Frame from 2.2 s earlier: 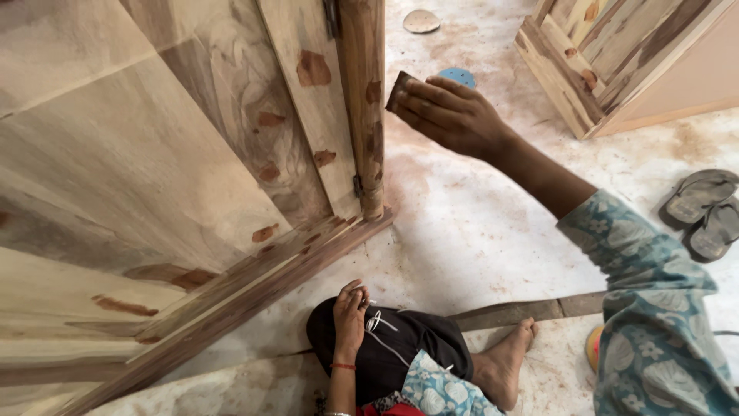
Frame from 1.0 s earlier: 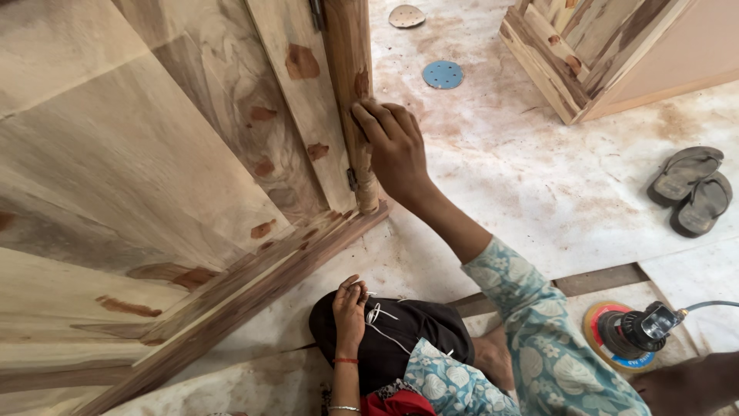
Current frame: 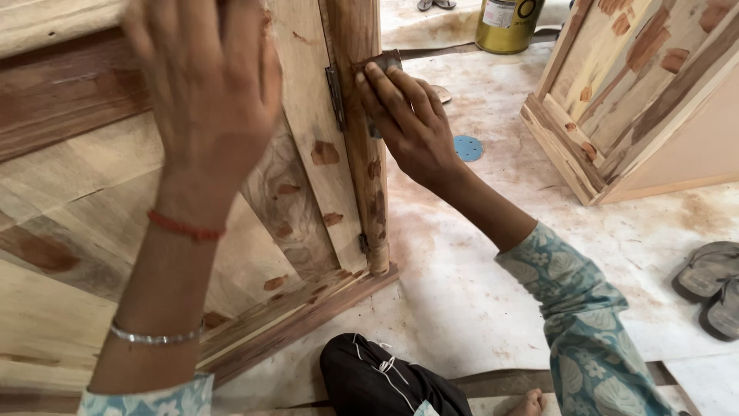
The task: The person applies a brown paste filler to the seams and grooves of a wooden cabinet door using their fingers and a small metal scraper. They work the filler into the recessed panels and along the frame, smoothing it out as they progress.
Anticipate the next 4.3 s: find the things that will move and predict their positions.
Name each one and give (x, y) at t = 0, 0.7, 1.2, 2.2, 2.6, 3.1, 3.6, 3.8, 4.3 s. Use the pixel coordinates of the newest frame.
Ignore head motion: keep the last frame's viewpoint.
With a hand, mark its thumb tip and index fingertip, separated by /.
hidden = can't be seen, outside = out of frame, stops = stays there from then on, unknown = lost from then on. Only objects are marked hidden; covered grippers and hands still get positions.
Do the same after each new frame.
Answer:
dark metal scraper: (382, 66) (366, 73) (368, 94) (358, 86) (368, 1) outside outside (339, 32) (358, 23)
left hand: (258, 47)/outside (238, 34)/outside (234, 26)/outside (222, 26)/outside stops
right hand: (377, 111)/(361, 80) (357, 108)/(343, 78) (354, 104)/(344, 74) (348, 123)/(334, 90) outside outside outside (338, 20)/outside (350, 1)/outside

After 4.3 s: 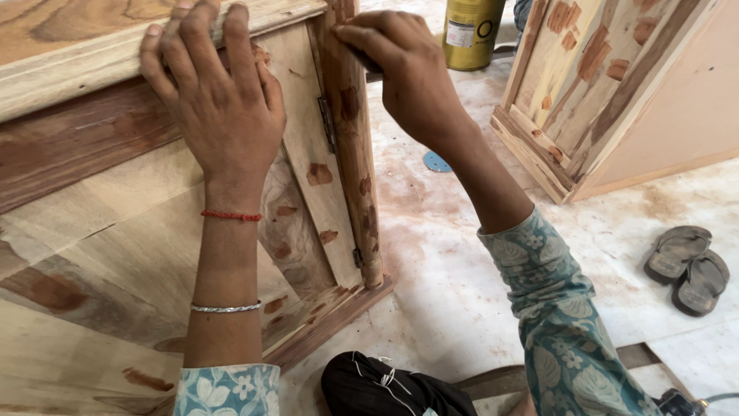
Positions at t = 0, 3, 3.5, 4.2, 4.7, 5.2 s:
dark metal scraper: (367, 60) outside outside outside (311, 88) (251, 197)
shiny metal plate with brown filler: hidden hidden hidden hidden (282, 190) (229, 240)
left hand: (245, 68)/(236, 18) (257, 75)/(238, 22) (256, 73)/(237, 18) (264, 77)/(243, 23) (309, 205)/(296, 154) (253, 222)/(251, 193)
right hand: (360, 42)/(338, 25) outside unknown

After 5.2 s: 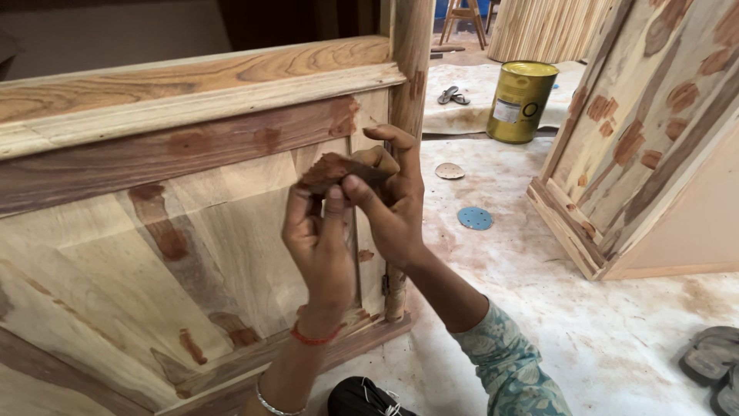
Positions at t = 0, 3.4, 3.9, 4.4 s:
shiny metal plate with brown filler: (320, 201) (297, 67) stops
left hand: (338, 191)/(339, 174) (288, 59)/(281, 64) stops

